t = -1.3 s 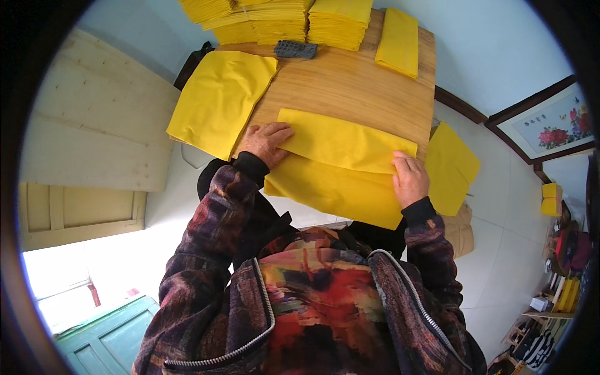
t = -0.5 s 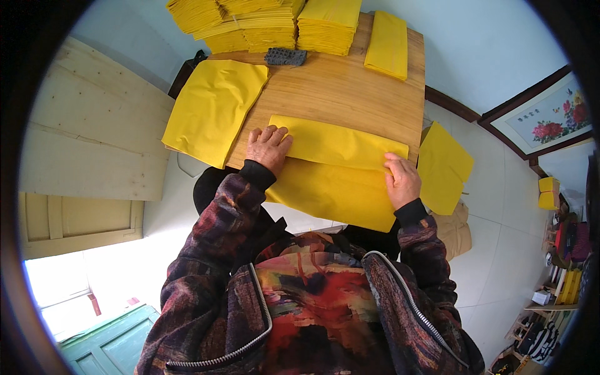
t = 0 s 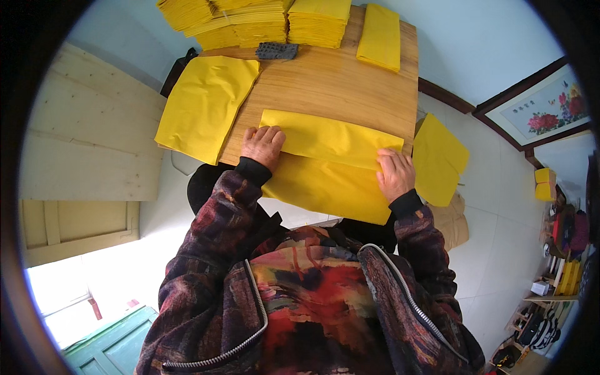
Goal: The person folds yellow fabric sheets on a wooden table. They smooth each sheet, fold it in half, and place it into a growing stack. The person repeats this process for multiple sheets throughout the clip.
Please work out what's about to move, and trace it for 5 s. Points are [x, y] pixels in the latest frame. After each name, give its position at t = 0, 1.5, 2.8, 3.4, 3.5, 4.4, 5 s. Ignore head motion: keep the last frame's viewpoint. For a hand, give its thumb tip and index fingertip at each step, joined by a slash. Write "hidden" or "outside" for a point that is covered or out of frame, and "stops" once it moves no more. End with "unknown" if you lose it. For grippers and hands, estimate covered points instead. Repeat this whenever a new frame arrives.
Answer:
left hand: [275, 147]/[280, 137] [262, 156]/[271, 145] [294, 151]/[288, 123] [307, 152]/[302, 120] [290, 150]/[283, 119] [252, 178]/[270, 163] [253, 175]/[267, 162]
right hand: [381, 169]/[381, 161] [366, 171]/[374, 155] [364, 163]/[387, 134] [342, 158]/[356, 127] [357, 154]/[374, 125] [398, 203]/[386, 187] [394, 198]/[390, 187]

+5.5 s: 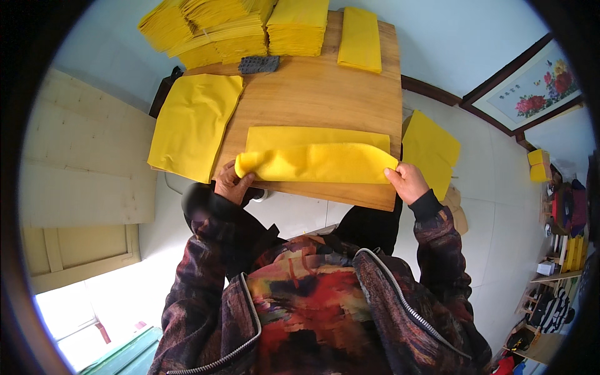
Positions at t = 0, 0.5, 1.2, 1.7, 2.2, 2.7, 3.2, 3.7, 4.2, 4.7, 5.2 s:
left hand: [254, 175]/[251, 170] [254, 163]/[246, 167] [252, 163]/[243, 165] [255, 163]/[245, 157] [333, 170]/[336, 145] [273, 153]/[263, 128] [271, 155]/[261, 129] [272, 152]/[262, 128] [270, 151]/[260, 127] [268, 149]/[255, 126] [292, 147]/[285, 120]
right hand: [386, 171]/[394, 178] [383, 165]/[392, 173] [390, 162]/[398, 167] [339, 160]/[344, 135] [338, 161]/[345, 136] [337, 160]/[345, 134] [321, 159]/[338, 130] [271, 166]/[274, 140] [363, 154]/[379, 129] [340, 159]/[356, 131] [356, 155]/[370, 129]

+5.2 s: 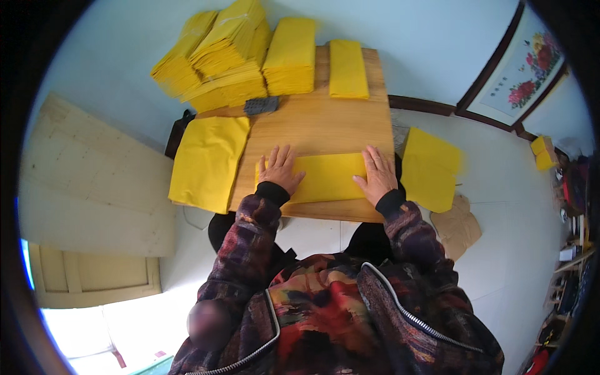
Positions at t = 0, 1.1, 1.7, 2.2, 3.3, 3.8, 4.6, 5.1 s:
yellow fabric sheet: [324, 178] [335, 196] [330, 178] [327, 177] [367, 183] [356, 87] [344, 69] [344, 72]
left hand: [299, 177]/[290, 153] [304, 205]/[306, 202] [298, 155]/[306, 148] [307, 204]/[308, 199] [349, 175]/[345, 178] [341, 85]/[333, 74] [330, 68]/[321, 56] [329, 72]/[322, 62]
right hand: [356, 177]/[366, 152] [333, 221]/[329, 225] [366, 195]/[367, 171] [374, 195]/[382, 166] [380, 233]/[386, 230] [368, 129]/[370, 125] [354, 95]/[359, 96] [354, 97]/[360, 96]

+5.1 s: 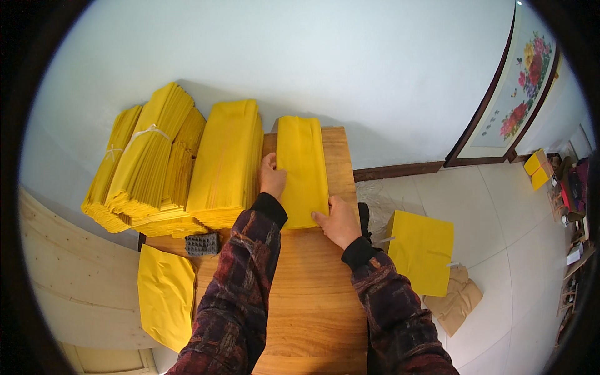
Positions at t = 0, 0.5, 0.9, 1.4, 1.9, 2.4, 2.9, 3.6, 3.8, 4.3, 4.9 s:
left hand: [284, 171]/[275, 155] [284, 173]/[278, 158] [283, 185]/[277, 172] [285, 186]/[278, 168] [318, 230]/[317, 204] [320, 234]/[318, 206] [300, 197]/[288, 175] [285, 158]/[276, 150] [281, 158]/[271, 152] [281, 163]/[273, 156] [280, 163]/[274, 157]
right hand: [315, 212]/[324, 206] [320, 216]/[332, 214] [323, 214]/[332, 214] [323, 215]/[332, 214] [280, 178]/[279, 159] [287, 140]/[293, 126] [333, 149]/[336, 141] [309, 166]/[319, 149] [310, 164]/[321, 148] [316, 157]/[321, 146] [315, 160]/[324, 145]

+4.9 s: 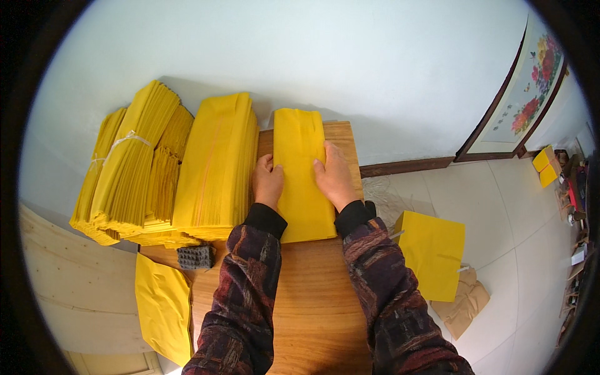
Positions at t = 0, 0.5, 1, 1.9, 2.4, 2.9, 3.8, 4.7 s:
yellow fabric sheet: [302, 173] [302, 174] [301, 177] [294, 172] [290, 178] [284, 180] [282, 199] [282, 199]
left hand: [278, 163]/[272, 156] [279, 165]/[275, 159] [295, 209]/[275, 184] [316, 234]/[300, 204] [329, 245]/[326, 213] [336, 243]/[331, 213] outside outside
right hand: [317, 160]/[327, 142] [316, 161]/[325, 144] [325, 165]/[330, 151] [280, 174]/[282, 151] [286, 150]/[287, 128] [297, 151]/[298, 132] [310, 349]/[296, 339] [218, 253]/[216, 236]

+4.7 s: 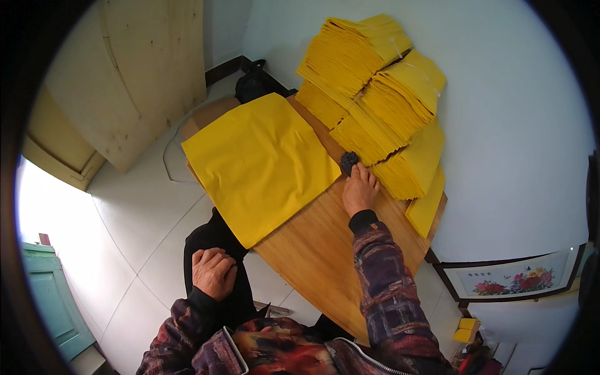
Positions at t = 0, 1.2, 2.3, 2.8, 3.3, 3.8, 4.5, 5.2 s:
left hand: [233, 269]/[233, 265] [235, 262]/[234, 258] [227, 219]/[229, 191] [224, 215]/[233, 199] [222, 212]/[232, 195] stops
right hand: [349, 178]/[355, 167] [299, 244]/[297, 237] [278, 216]/[276, 210] [282, 229]/[278, 211] [275, 230]/[274, 213] [272, 228]/[272, 213] unknown

